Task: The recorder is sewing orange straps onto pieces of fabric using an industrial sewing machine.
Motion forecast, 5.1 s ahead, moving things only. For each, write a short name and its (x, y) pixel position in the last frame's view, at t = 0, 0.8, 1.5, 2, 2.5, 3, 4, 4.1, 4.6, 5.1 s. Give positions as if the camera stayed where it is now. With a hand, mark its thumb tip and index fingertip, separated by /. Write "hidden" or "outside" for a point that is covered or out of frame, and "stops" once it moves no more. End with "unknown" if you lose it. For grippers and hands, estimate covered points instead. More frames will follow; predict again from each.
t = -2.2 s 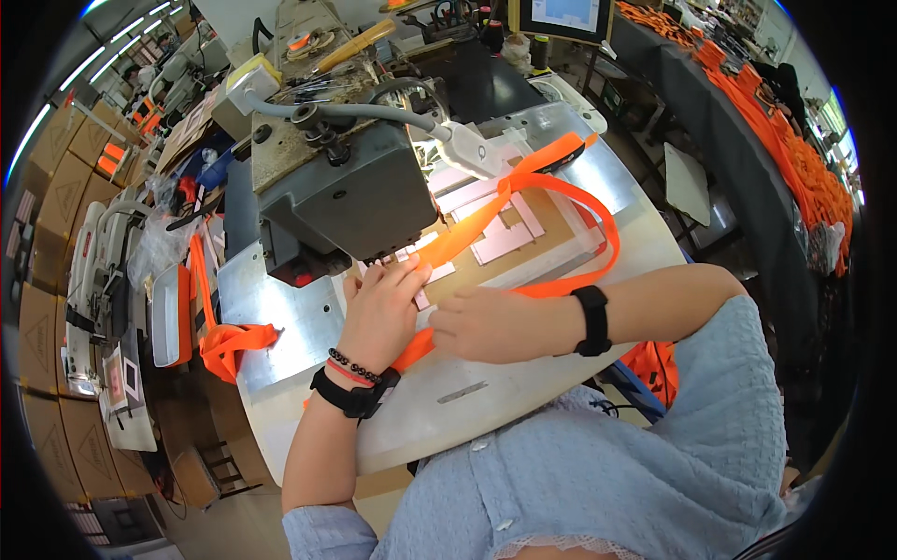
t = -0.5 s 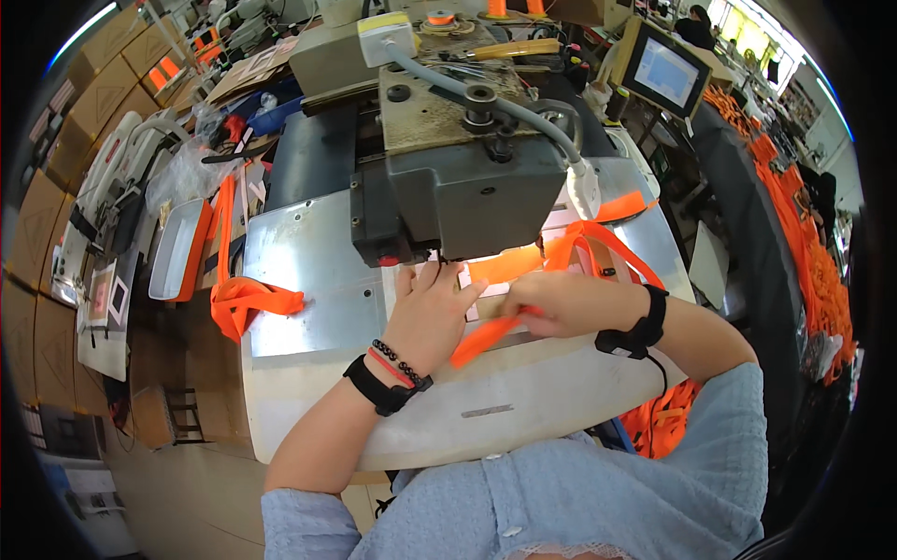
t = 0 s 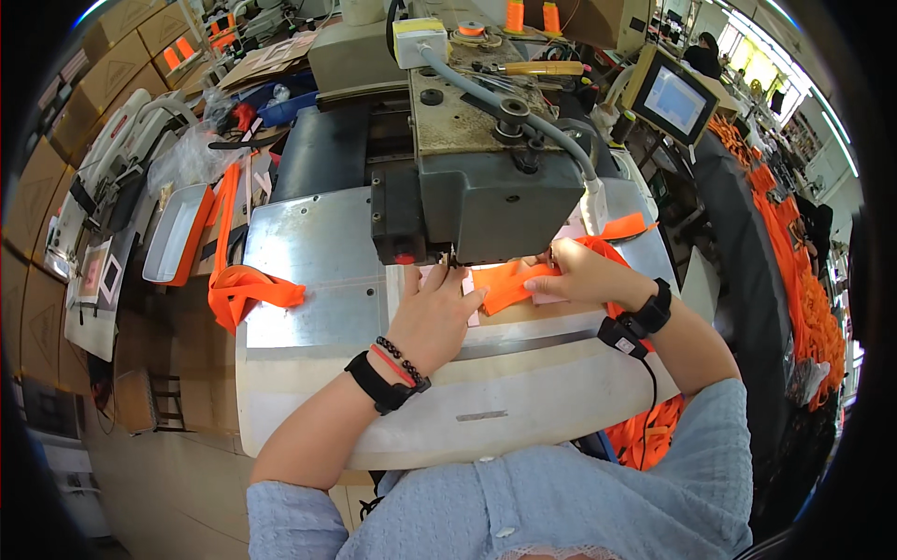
long orange webbing strap: (594, 246) (591, 247) (590, 246) (590, 245) (591, 244) (519, 273) (587, 245) stops
left hand: (455, 313)/(479, 293) (454, 312)/(480, 294) (446, 311)/(468, 284) (449, 315)/(471, 291) (448, 328)/(472, 295) (453, 327)/(473, 293) (457, 333)/(483, 292) (456, 336)/(479, 291) (458, 331)/(476, 291) (436, 310)/(465, 289)
right hand: (529, 294)/(531, 281) (502, 278)/(514, 268) (495, 285)/(508, 274) (494, 285)/(508, 272) (494, 278)/(512, 277) (507, 263)/(517, 266) (527, 317)/(525, 301) (526, 317)/(526, 302) (526, 322)/(516, 288) (521, 315)/(531, 303)

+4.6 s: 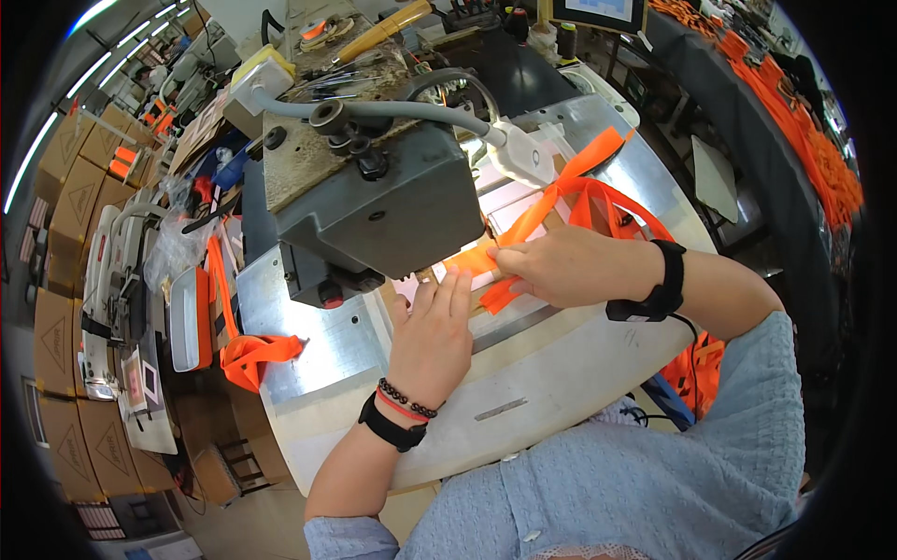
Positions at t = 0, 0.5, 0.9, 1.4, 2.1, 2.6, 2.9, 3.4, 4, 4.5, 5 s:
long orange webbing strap: (563, 186) (564, 185) (566, 185) (571, 189) (567, 188) (563, 187) (575, 185) (565, 190) (573, 179) (563, 166) (567, 183)
left hand: (457, 326)/(461, 279) (426, 314)/(449, 281) (430, 320)/(449, 290) (439, 325)/(457, 283) (446, 333)/(455, 283) (436, 322)/(455, 286) (440, 324)/(455, 284) (439, 327)/(455, 277) (448, 322)/(459, 275) stops
right hand: (527, 291)/(504, 260) (516, 288)/(522, 271) (480, 265)/(495, 259) (481, 255)/(496, 252) (478, 265)/(497, 257) (474, 265)/(489, 250) (508, 257)/(510, 230) (623, 239)/(622, 164) (676, 77)/(655, 78) (640, 27)/(622, 29) (605, 94)/(604, 73)

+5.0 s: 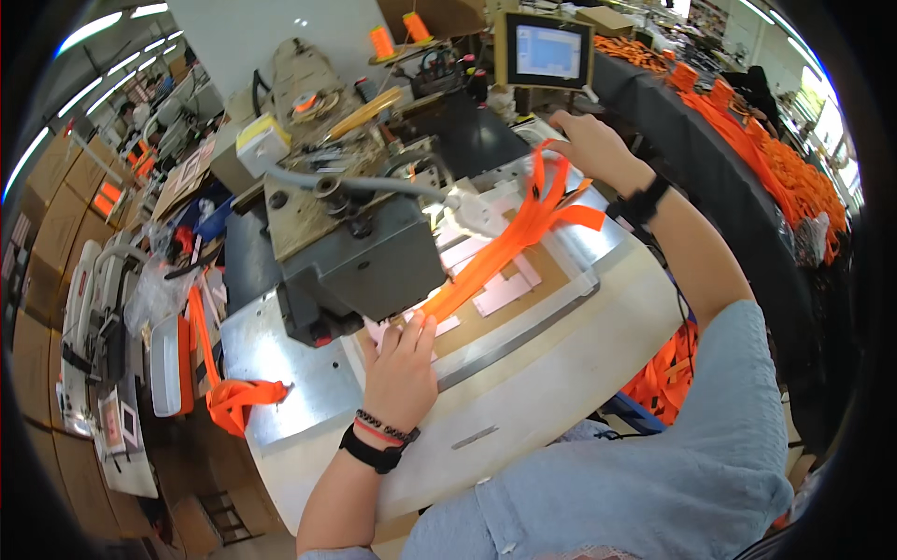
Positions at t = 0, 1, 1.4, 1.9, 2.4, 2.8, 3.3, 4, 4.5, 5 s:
right hand: (554, 148)/(553, 129) (466, 313)/(442, 316) (466, 311)/(443, 313) (475, 309)/(453, 305) (467, 309)/(455, 304) (461, 308)/(453, 304) (461, 301)/(456, 301) (462, 300)/(455, 303) (472, 299)/(446, 297) (484, 306)/(451, 301)

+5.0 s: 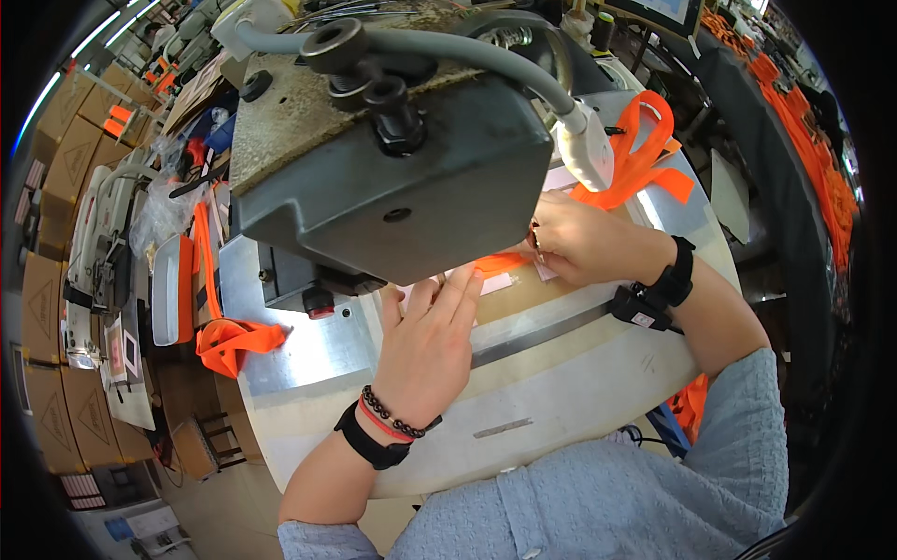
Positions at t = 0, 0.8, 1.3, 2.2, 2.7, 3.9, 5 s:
long orange webbing strap: (622, 179) (615, 184) (616, 185) (611, 187) (610, 187) (619, 179) (572, 208)
right hand: (539, 262)/(502, 250) (538, 266)/(491, 255) (536, 264)/(513, 259) (523, 265)/(496, 268) (514, 265)/(488, 271) (533, 268)/(519, 261) (699, 234)/(720, 255)

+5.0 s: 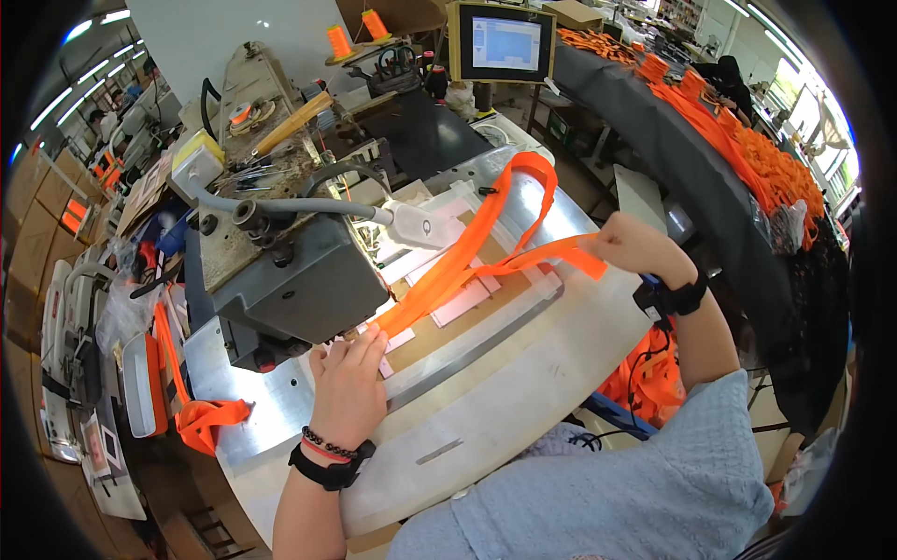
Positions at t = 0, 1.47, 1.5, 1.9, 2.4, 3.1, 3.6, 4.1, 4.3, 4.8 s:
long orange webbing strap: (460, 263) (487, 233) (487, 234) (491, 237) (489, 241) (485, 247) (483, 249) (480, 250) (477, 249) (471, 247)
left hand: (369, 377)/(379, 339) (378, 374)/(384, 348) (378, 374)/(384, 349) (377, 377)/(387, 342) (368, 390)/(385, 347) (364, 391)/(383, 348) (367, 390)/(380, 342) (351, 379)/(376, 335) (359, 373)/(381, 335) (361, 373)/(381, 334)
right hand: (588, 249)/(615, 260) (424, 329)/(422, 312) (421, 330)/(419, 314) (394, 319)/(416, 307) (395, 319)/(413, 309) (392, 323)/(411, 305) (394, 328)/(411, 316) (393, 327)/(403, 315) (445, 329)/(436, 328) (458, 311)/(459, 308)

